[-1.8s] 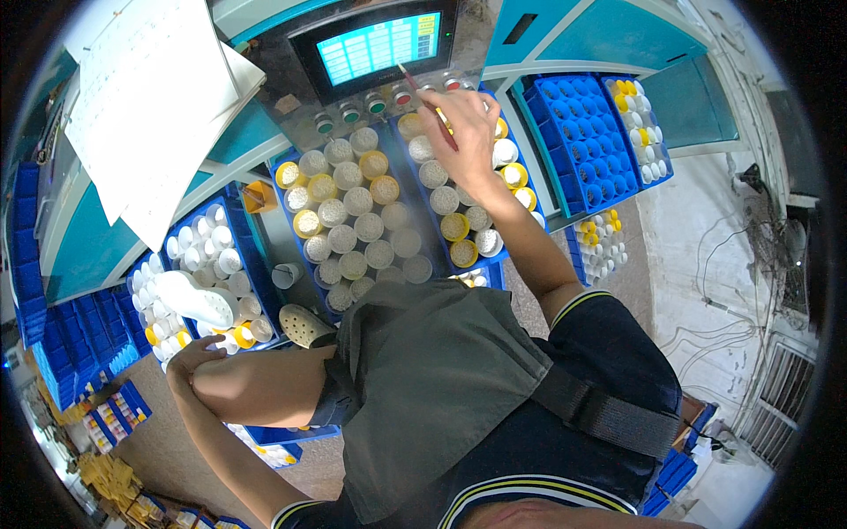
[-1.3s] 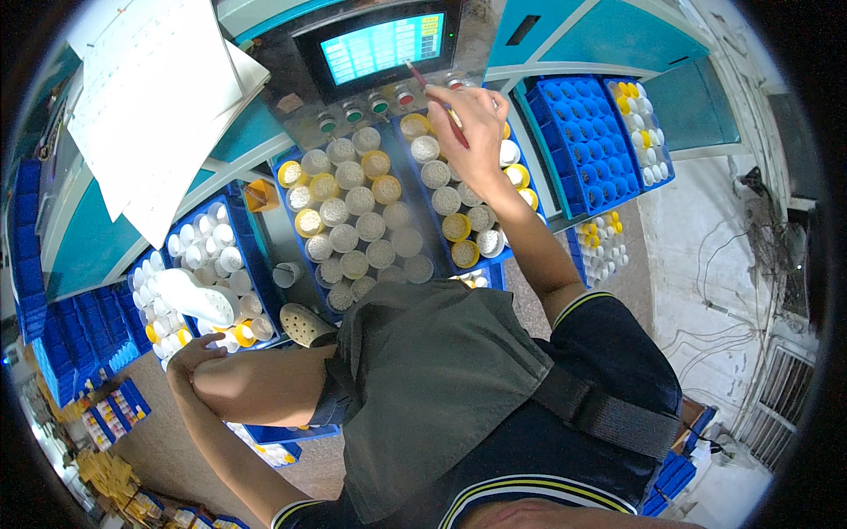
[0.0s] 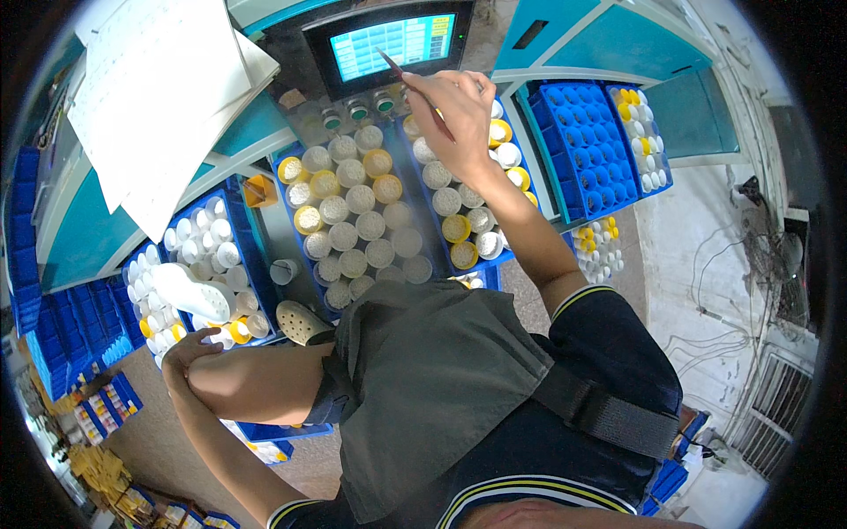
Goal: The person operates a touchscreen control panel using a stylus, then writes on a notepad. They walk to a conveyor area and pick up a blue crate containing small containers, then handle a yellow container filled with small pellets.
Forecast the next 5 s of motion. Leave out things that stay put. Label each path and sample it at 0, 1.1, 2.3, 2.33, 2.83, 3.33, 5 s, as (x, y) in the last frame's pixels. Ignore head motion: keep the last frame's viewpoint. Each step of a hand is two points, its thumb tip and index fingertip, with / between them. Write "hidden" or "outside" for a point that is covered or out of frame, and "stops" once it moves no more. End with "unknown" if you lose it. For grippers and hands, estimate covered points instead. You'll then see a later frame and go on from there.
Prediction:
red stylus pen: (418, 95) (466, 91) (472, 91) (472, 91) (470, 84) (469, 94) hidden
right hand: (413, 96)/(409, 79) (459, 97)/(461, 80) (462, 89)/(464, 72) (462, 89)/(464, 72) (463, 89)/(467, 72) (460, 94)/(463, 81) unknown

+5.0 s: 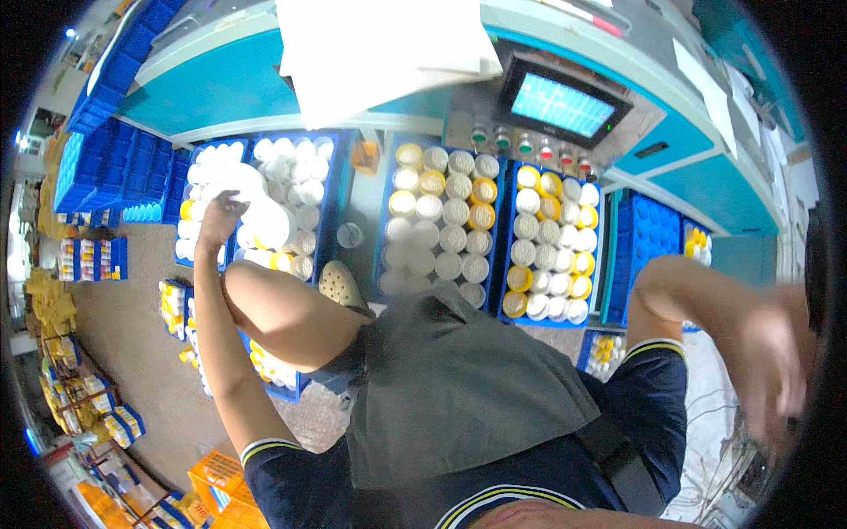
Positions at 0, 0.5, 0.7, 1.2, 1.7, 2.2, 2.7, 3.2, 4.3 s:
pink, white and yellow pen: (589, 19) (589, 19) (589, 19) (589, 19) (575, 17) (593, 11) outside outside outside

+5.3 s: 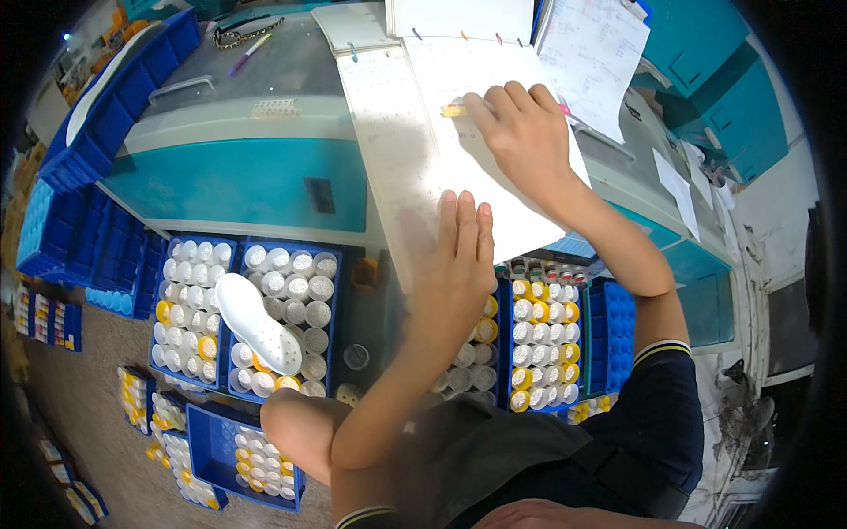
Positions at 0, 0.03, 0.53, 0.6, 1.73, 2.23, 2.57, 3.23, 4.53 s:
pink, white and yellow pen: (507, 110) (505, 107) (506, 115) (505, 108) (500, 118) (506, 134) (514, 144) (521, 89) (502, 79)
right hand: (491, 123)/(476, 101) (491, 122)/(476, 100) (475, 121)/(484, 111) (475, 120)/(484, 111) (494, 124)/(492, 108) (498, 139)/(508, 169) (508, 149)/(510, 176) (504, 57)/(475, 101) (450, 89)/(463, 101)

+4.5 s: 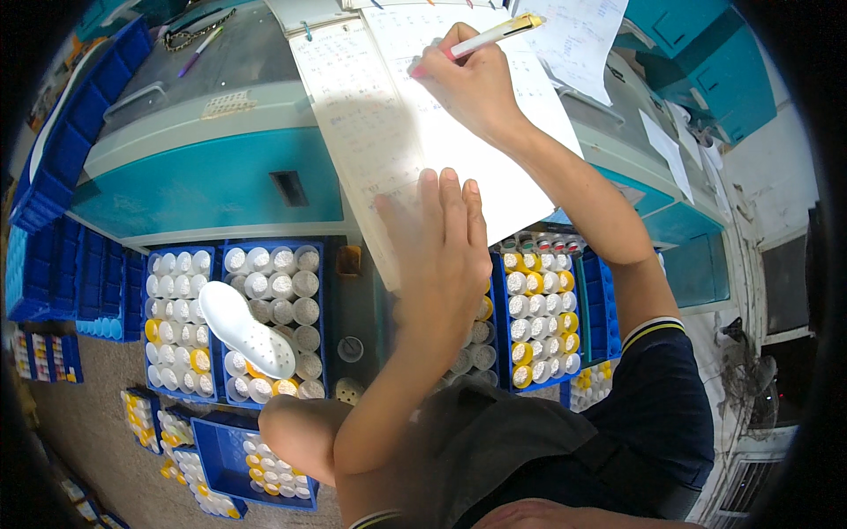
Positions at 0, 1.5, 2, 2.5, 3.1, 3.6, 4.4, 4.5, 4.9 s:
pink, white and yellow pen: (476, 44) (591, 125) (591, 125) (591, 125) (591, 125) (591, 125) hidden hidden hidden
white shoe sole: (246, 329) (246, 329) (246, 329) (246, 319) (177, 128) hidden hidden hidden hidden
left hand: (461, 235)/(467, 185) (507, 355)/(527, 308) (242, 382)/(230, 381) (277, 367)/(277, 368) (148, 146)/(154, 141) (255, 407)/(282, 396) (351, 526)/(355, 512) (384, 516)/(385, 510) (321, 499)/(320, 496)
right hand: (419, 58)/(434, 70) (605, 191)/(604, 172) unknown

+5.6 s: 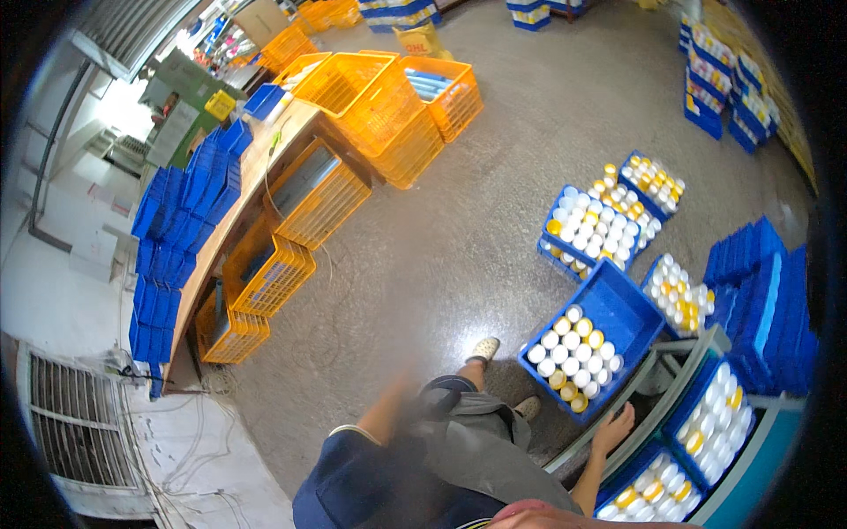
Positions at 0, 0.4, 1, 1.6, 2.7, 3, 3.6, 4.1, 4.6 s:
left hand: (416, 381)/(415, 373) (407, 316)/(404, 317) (397, 268)/(399, 268) (421, 168)/(417, 173) (418, 48)/(420, 50) outside outside outside (267, 16)/(263, 14)
right hand: (612, 413)/(629, 402) (550, 349)/(560, 343) (536, 266)/(543, 270) (499, 100)/(503, 100) (504, 24)/(507, 27) (493, 23)/(497, 27) (410, 9)/(412, 12) (383, 19)/(385, 21) (315, 39)/(317, 40)

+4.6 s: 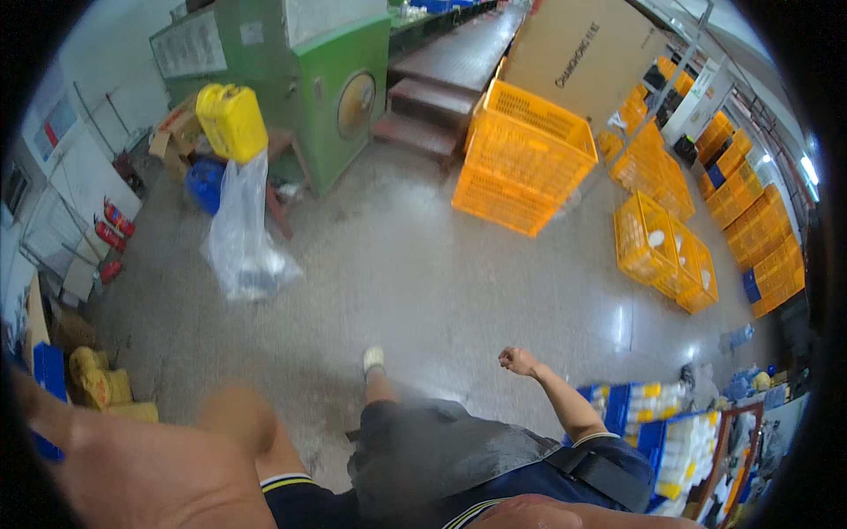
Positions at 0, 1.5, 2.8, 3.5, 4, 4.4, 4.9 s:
left hand: outside (407, 68)/(401, 71) (472, 12)/(470, 13) (454, 20)/(453, 21) (492, 3)/(490, 4) (472, 8)/(469, 9) (493, 4)/(491, 6)
right hand: (499, 361)/(500, 359) (465, 94)/(467, 100) (506, 41)/(507, 43) (513, 28)/(514, 30) (513, 32)/(514, 34) (515, 23)/(515, 24) (518, 23)/(518, 23)

